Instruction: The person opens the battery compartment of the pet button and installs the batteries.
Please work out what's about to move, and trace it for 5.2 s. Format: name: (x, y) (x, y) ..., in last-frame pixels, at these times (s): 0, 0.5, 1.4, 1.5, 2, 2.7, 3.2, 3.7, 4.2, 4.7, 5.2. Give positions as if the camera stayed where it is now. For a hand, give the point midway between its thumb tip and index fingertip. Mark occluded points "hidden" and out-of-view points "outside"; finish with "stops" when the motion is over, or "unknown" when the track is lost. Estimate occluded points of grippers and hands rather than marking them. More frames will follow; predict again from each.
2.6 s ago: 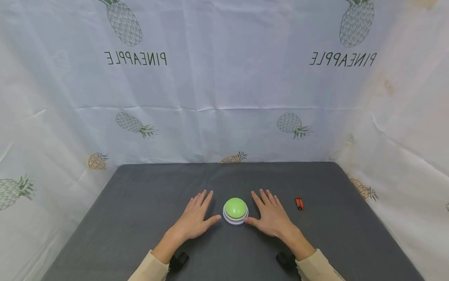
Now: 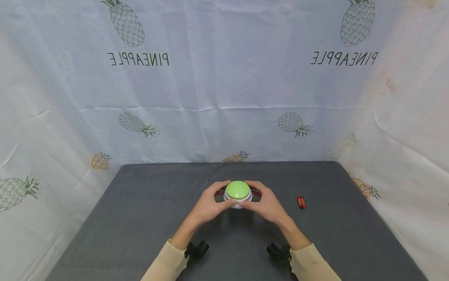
left hand: (233, 192) (233, 189) (234, 190) (233, 190) (232, 188) (235, 189) (239, 190) (242, 196) (241, 197) (237, 191) (238, 191)
right hand: (242, 194) (243, 189) (245, 187) (245, 186) (244, 188) (245, 188) (248, 187) (245, 190) stops

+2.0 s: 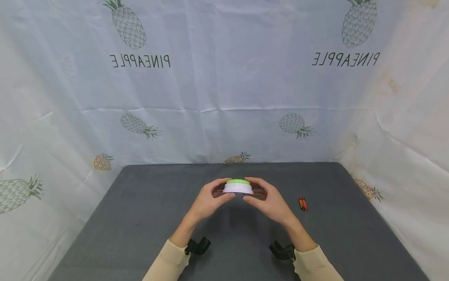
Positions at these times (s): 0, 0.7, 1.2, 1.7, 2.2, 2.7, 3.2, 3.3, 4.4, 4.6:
green and white pet button: (238, 187) (242, 190) (244, 192) (243, 196) (240, 196) (235, 190) stops
left hand: (233, 189) (236, 190) (240, 191) (243, 197) (242, 198) (238, 192) stops

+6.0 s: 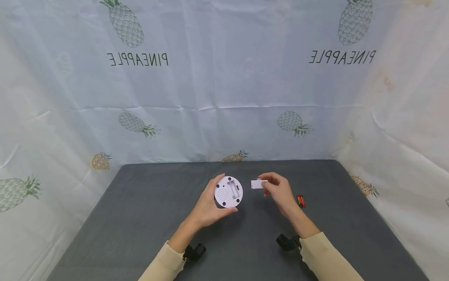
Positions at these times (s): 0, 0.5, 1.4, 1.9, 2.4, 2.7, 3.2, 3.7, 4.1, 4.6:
right hand: (261, 181) (264, 182) (262, 188) (265, 191) (277, 195) (285, 199) (301, 200) (304, 203) (304, 205) (300, 201)

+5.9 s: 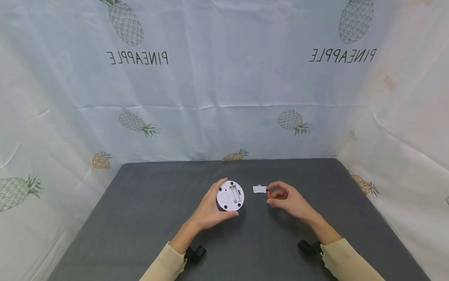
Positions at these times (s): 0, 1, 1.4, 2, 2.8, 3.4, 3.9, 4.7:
red and black battery: (268, 194) (251, 190) (245, 189) (236, 195) stops
right hand: (268, 197) (251, 188) (245, 186) (235, 191) (235, 189) (234, 190) (234, 190) (241, 193)

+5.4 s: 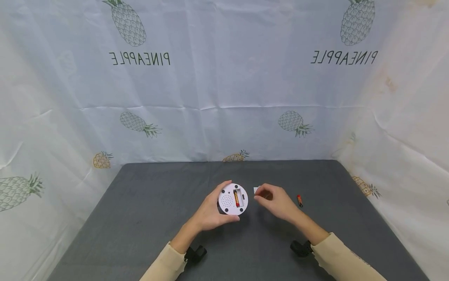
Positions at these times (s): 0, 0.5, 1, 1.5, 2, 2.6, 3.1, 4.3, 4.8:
red and black battery: (300, 201) (300, 201) (300, 201) (300, 201) (300, 201) (299, 200) (292, 200) (263, 200) (252, 199)
right hand: (255, 200) (268, 200) (281, 199) (295, 197) (301, 200) (298, 204) (291, 203) (264, 203) (251, 202)

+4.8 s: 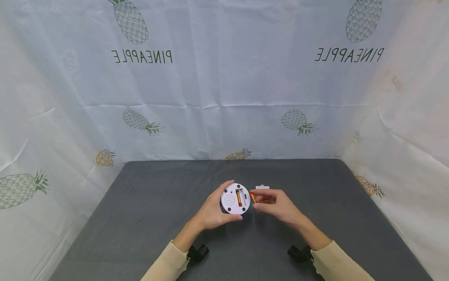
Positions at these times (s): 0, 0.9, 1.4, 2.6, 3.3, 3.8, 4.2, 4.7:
red and black battery: (254, 198) (244, 198) (243, 197) (240, 195) (240, 195) (240, 195) (241, 195) hidden
right hand: (253, 201) (245, 203) (244, 201) (243, 197) (253, 191) (260, 185) (263, 184) (263, 188)

